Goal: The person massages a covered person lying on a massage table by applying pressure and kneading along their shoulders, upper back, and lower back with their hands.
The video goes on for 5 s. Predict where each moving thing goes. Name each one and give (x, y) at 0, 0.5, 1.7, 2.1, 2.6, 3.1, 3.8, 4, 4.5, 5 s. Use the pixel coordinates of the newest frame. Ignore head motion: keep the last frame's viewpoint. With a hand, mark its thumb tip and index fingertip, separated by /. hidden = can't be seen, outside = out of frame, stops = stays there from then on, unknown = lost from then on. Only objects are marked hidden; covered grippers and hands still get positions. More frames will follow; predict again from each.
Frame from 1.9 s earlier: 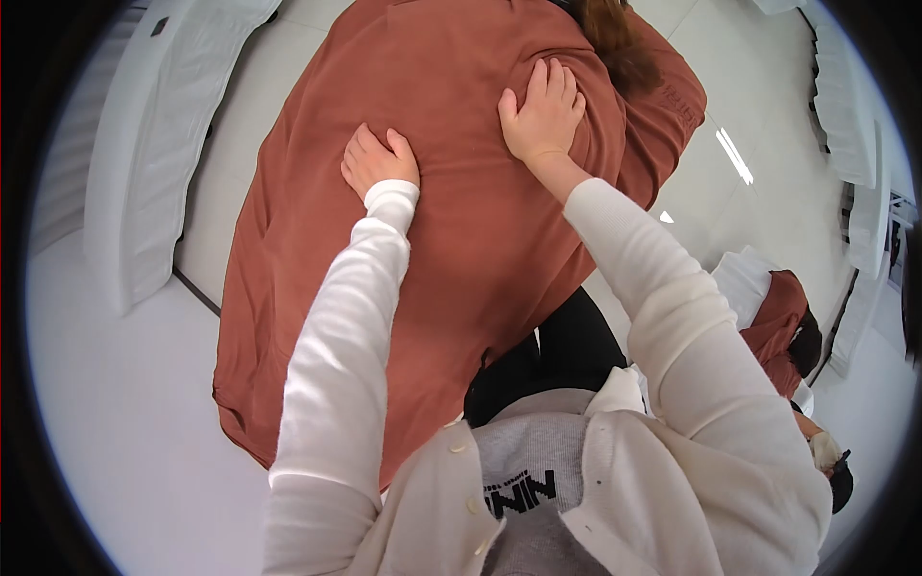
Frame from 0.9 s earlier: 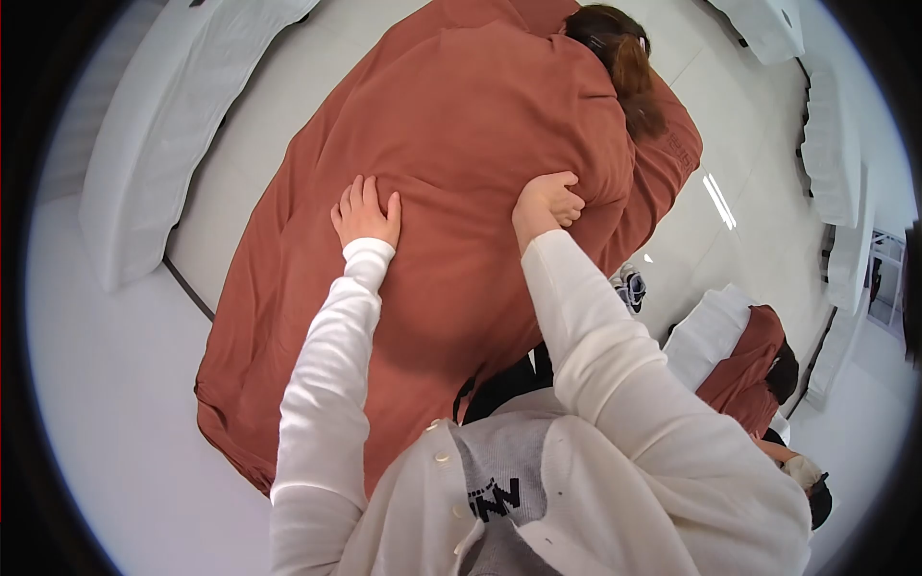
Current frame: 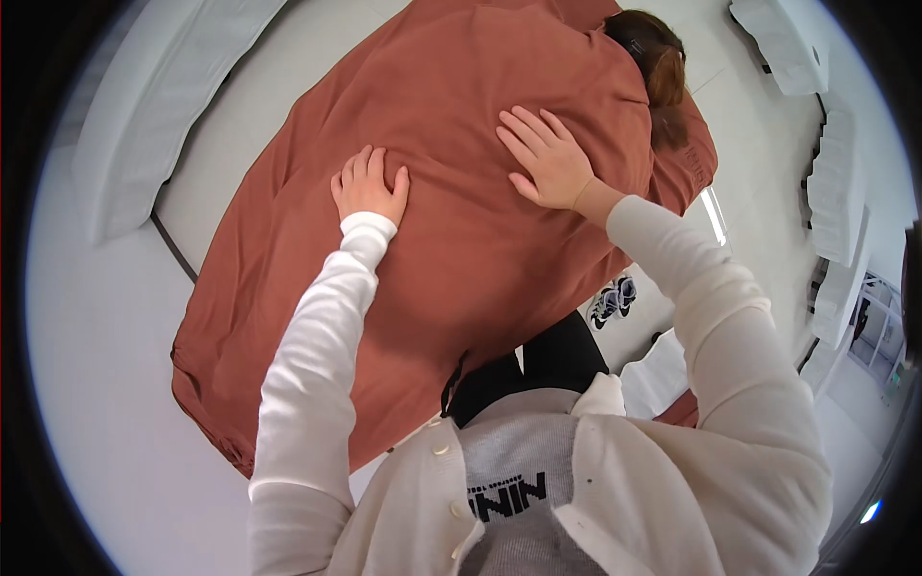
right hand: (510, 168)/(501, 127) (513, 148)/(499, 114) (482, 157)/(497, 122) (475, 177)/(482, 134) (476, 183)/(474, 142) (478, 188)/(472, 150) (493, 191)/(481, 163) (469, 186)/(466, 157) stops

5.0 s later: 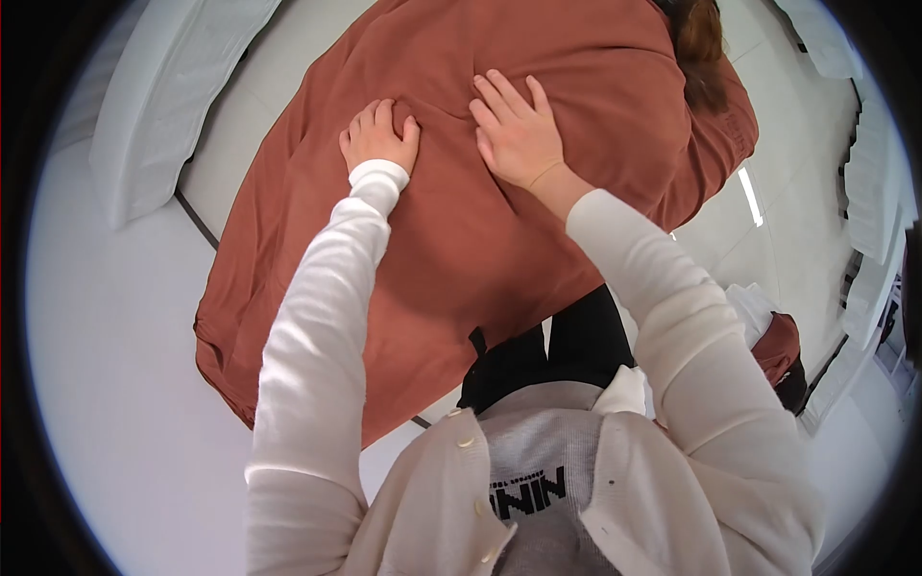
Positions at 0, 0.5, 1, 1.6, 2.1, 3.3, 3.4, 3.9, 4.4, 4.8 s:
rust-red cover sheet: (449, 187) (449, 187) (449, 187) (449, 187) (449, 187) (596, 53) (590, 62) (593, 77) (603, 81) (582, 88)
left hand: (409, 119)/(388, 100) (413, 118)/(391, 101) (414, 122)/(392, 102) (411, 121)/(389, 103) (412, 121)/(392, 102) (525, 4)/outside (523, 7)/outside (511, 7)/outside (509, 8)/(476, 1) (516, 9)/(483, 0)
right hand: (485, 132)/(477, 102) (504, 111)/(510, 70) (477, 177)/(462, 152) (470, 180)/(454, 152) (519, 222)/(506, 196) (668, 54)/(663, 68) (665, 55)/(659, 69) (662, 44)/(658, 59) (691, 87)/(692, 80) (668, 86)/(674, 76)

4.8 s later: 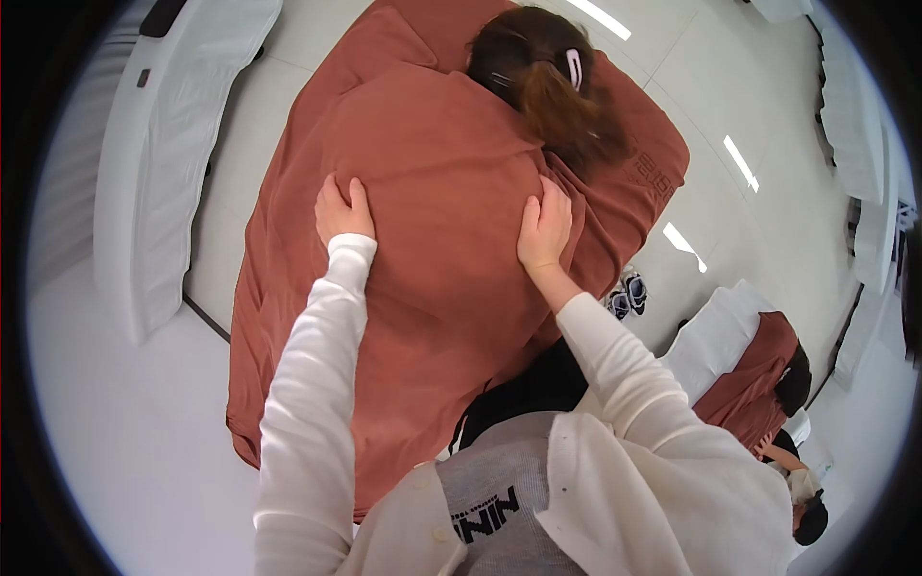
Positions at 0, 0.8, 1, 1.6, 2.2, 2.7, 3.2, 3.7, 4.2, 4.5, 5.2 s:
rust-red cover sheet: (429, 245) (429, 255) (416, 286) stops
left hand: (354, 180)/(330, 174) (355, 177)/(330, 174) (356, 178)/(330, 172) (340, 215)/(325, 198) (349, 235)/(325, 220) (350, 235)/(327, 221) (350, 237)/(328, 222) stops
right hand: (524, 195)/(535, 174) (528, 182)/(540, 166) (523, 200)/(541, 179) (517, 193)/(538, 176) (531, 172)/(538, 160) (535, 177)/(542, 165) (534, 179)/(545, 163) (541, 179)/(543, 165) (540, 184)/(547, 176) (526, 213)/(543, 192) (536, 187)/(542, 172)

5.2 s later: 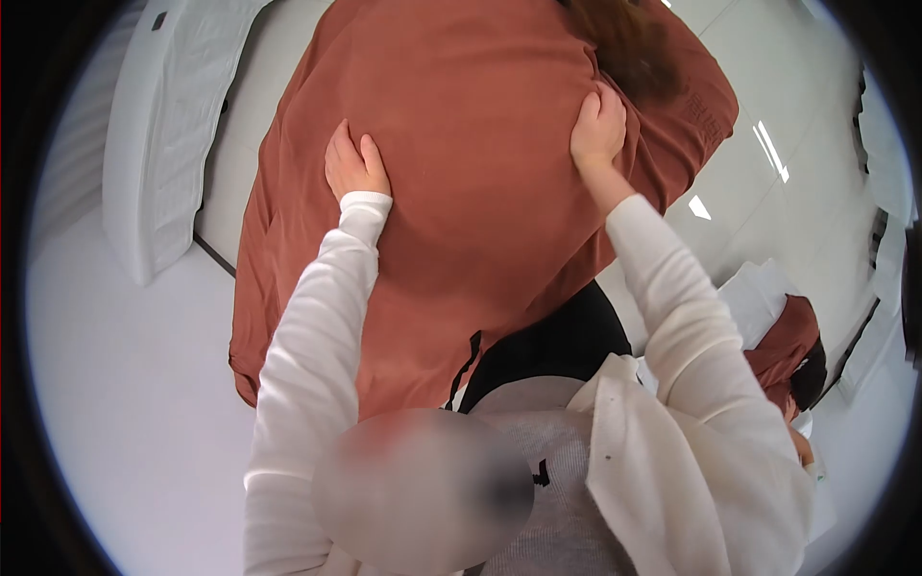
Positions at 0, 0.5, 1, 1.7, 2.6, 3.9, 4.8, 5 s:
right hand: (588, 95)/(595, 83) (587, 99)/(596, 85) (586, 92)/(591, 82) (569, 97)/(591, 76) (569, 105)/(589, 81) (575, 94)/(588, 80) (574, 89)/(585, 78) (568, 112)/(593, 89)

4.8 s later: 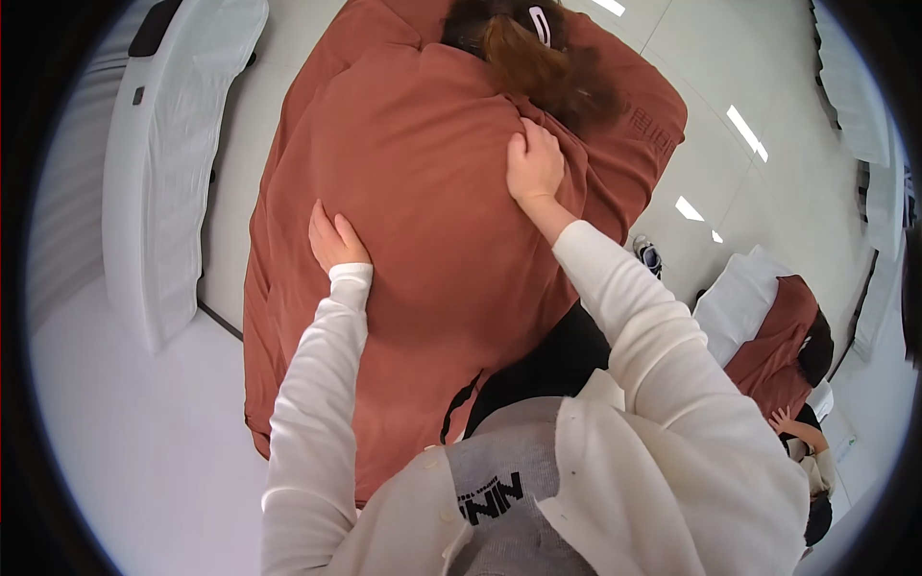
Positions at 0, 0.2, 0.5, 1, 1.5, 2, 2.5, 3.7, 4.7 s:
right hand: (513, 138)/(523, 123) (508, 164)/(528, 136) (520, 143)/(527, 126) (513, 137)/(521, 118) (513, 142)/(527, 124) (512, 147)/(520, 124) (537, 187)/(554, 170) (536, 177)/(553, 158) (538, 174)/(554, 157)

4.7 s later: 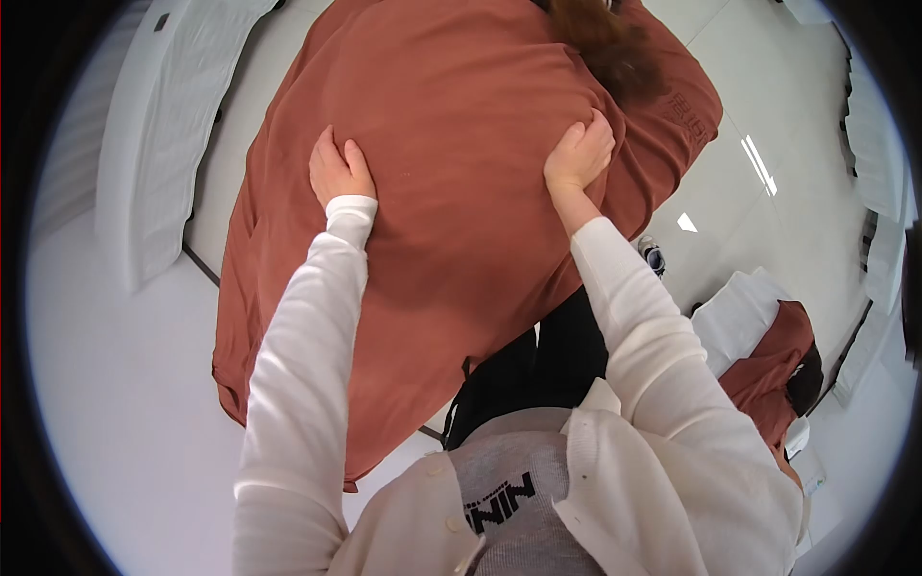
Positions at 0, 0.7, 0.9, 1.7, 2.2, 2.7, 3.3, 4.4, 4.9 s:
right hand: (577, 124)/(595, 111) (565, 144)/(593, 124) (558, 139)/(592, 112) (499, 92)/(565, 76) (492, 90)/(554, 83) (488, 89)/(555, 76) (487, 113)/(560, 74) (483, 89)/(556, 67) (477, 86)/(559, 66)

